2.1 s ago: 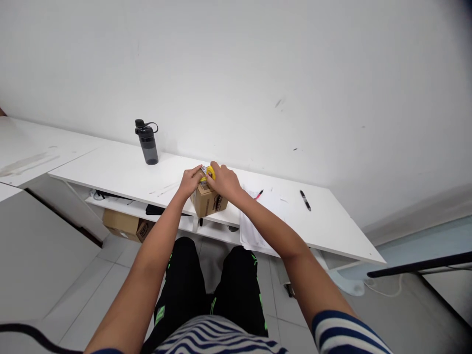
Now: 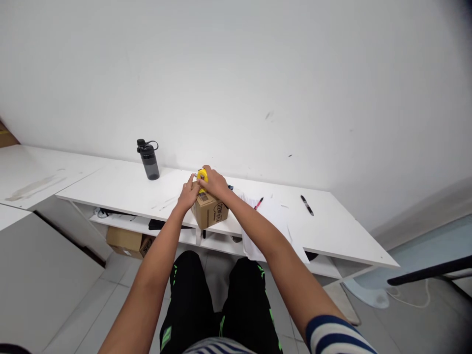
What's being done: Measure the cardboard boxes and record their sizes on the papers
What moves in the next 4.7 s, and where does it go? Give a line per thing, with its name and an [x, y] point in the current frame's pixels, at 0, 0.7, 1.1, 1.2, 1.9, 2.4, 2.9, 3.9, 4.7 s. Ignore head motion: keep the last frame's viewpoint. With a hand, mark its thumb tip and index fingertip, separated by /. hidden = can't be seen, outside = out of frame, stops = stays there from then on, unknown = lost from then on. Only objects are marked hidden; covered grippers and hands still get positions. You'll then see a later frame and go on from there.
small cardboard box with yellow tape: [209, 206] [197, 201] [205, 206] [208, 205] [211, 206] [209, 202] [209, 202] [209, 202] [208, 206]
yellow tape measure: [202, 176] [221, 179] [201, 187] [197, 187] [209, 188] [241, 189] [241, 189] [239, 189] [193, 184]
left hand: [199, 183]/[193, 174] [178, 199]/[175, 192] [191, 200]/[186, 194] [195, 201]/[190, 193] [193, 200]/[189, 188] [193, 199]/[189, 188] [194, 198]/[189, 187] [195, 198]/[190, 188] [196, 196]/[181, 184]
right hand: [199, 179]/[203, 169] [214, 181]/[221, 171] [196, 193]/[199, 180] [194, 192]/[194, 179] [208, 194]/[203, 182] [240, 195]/[235, 185] [240, 196]/[236, 184] [238, 196]/[235, 183] [192, 191]/[190, 179]

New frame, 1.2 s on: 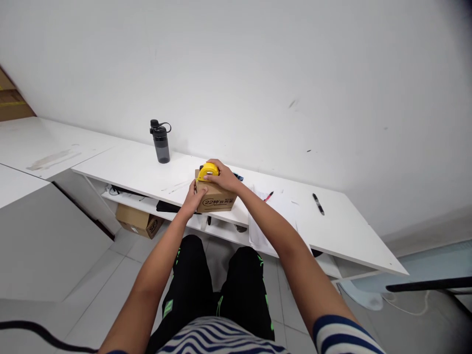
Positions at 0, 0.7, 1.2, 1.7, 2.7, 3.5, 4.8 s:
yellow tape measure: [209, 172] [221, 175] [254, 178] [254, 179] [251, 179] [206, 169] [258, 199]
left hand: [205, 187]/[200, 179] [203, 185]/[200, 173] [203, 184]/[200, 173] [204, 183]/[200, 172] [205, 183]/[201, 173] [207, 181]/[193, 168] [259, 197]/[255, 202]
right hand: [206, 177]/[206, 164] [220, 180]/[215, 168] [252, 185]/[248, 174] [252, 185]/[249, 173] [250, 185]/[248, 172] [204, 176]/[202, 163] [277, 193]/[271, 190]

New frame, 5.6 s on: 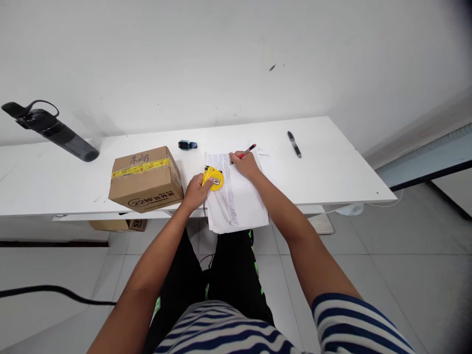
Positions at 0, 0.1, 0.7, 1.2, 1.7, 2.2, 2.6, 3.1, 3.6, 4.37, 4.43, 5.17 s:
small cardboard box with yellow tape: [146, 180] [146, 180] [146, 180] [146, 180] [146, 180] [146, 180] [146, 180] [146, 180] [158, 193] [157, 183] [157, 183] [160, 195]
yellow tape measure: [213, 178] [213, 179] [213, 179] [213, 178] [214, 178] [212, 179] [209, 187] [109, 187] [106, 183] [195, 159] [191, 160] [100, 179]
red pen: [245, 152] [245, 153] [246, 152] [246, 152] [248, 151] [247, 152] [220, 165] stops
left hand: [211, 178]/[209, 184] [211, 178]/[210, 184] [212, 178]/[209, 184] [212, 178]/[208, 185] [213, 178]/[209, 185] [212, 179]/[209, 186] [211, 193]/[209, 186] [85, 203]/[80, 182] [115, 195]/[105, 182] [119, 189]/[110, 176] [119, 189]/[110, 176] [119, 191]/[101, 183]
right hand: [231, 155]/[237, 164] [231, 155]/[237, 164] [232, 154]/[237, 163] [233, 154]/[238, 163] [235, 154]/[240, 163] [235, 153]/[237, 162] [225, 161]/[221, 149] [95, 200]/[113, 177] [112, 195]/[107, 178] [199, 173]/[198, 157] [196, 173]/[196, 157] [101, 191]/[104, 171]

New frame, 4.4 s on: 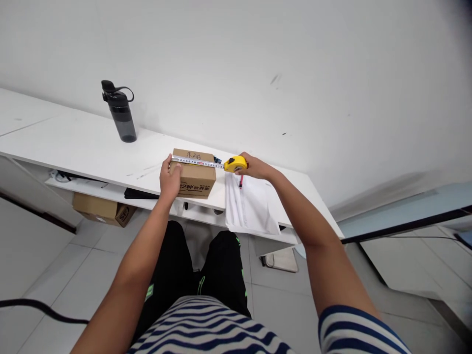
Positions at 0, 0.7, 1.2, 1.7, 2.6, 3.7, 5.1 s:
small cardboard box with yellow tape: [195, 174] [194, 184] [193, 181] [194, 186] [197, 178] stops
yellow tape measure: [235, 164] [174, 153] [190, 149] [195, 161] [217, 184] [217, 186] [211, 198]
left hand: [178, 166]/[171, 154] [178, 166]/[159, 157] [180, 163]/[161, 151] [178, 164]/[182, 155] stops
right hand: [236, 174]/[237, 164] [173, 161]/[176, 149] [189, 153]/[192, 138] [193, 166]/[191, 152] [215, 189]/[217, 174] [214, 191]/[218, 176] [206, 203]/[217, 193]

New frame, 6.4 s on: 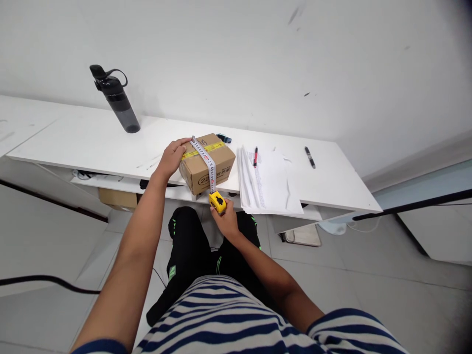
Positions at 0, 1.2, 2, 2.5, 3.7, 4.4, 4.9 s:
small cardboard box with yellow tape: [206, 163] [200, 172] [205, 168] [204, 169] [213, 170] [215, 166] [214, 165]
yellow tape measure: [218, 203] [205, 144] [221, 142] [224, 127] [196, 146] [235, 143] [250, 140]
left hand: [184, 147]/[191, 140] [183, 149]/[191, 141] [181, 144]/[172, 136] [187, 161]/[169, 153] [198, 162]/[180, 144] [196, 162]/[186, 148] [196, 160]/[186, 146]
right hand: [212, 208]/[221, 201] [198, 148]/[205, 135] [221, 146]/[224, 128] [231, 122]/[223, 118] [198, 153]/[189, 135] [237, 152]/[228, 136] [251, 150]/[244, 131]

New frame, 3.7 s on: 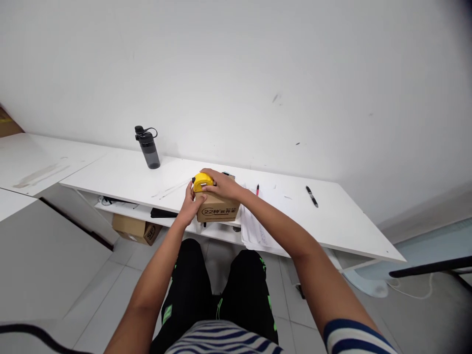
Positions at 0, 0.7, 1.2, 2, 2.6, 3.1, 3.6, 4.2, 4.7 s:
small cardboard box with yellow tape: [218, 203] [219, 199] [219, 198] [208, 194] [210, 199] [215, 203] [220, 206] [220, 201] [218, 200]
yellow tape measure: [203, 182] [235, 180] [248, 179] [213, 166] [194, 173] [221, 175] [207, 176] [241, 190] [241, 186]
left hand: [205, 194]/[192, 179] [203, 194]/[196, 182] [203, 193]/[197, 181] [186, 202]/[185, 194] [195, 187]/[189, 176] [198, 186]/[202, 175] [202, 188]/[197, 174] [201, 188]/[207, 180] [200, 188]/[205, 180]
right hand: [204, 188]/[199, 174] [237, 188]/[230, 175] [249, 187]/[244, 172] [211, 172]/[214, 152] [197, 178]/[190, 164] [220, 181]/[218, 165] [207, 179]/[205, 164] [238, 195]/[236, 178] [239, 193]/[236, 174]

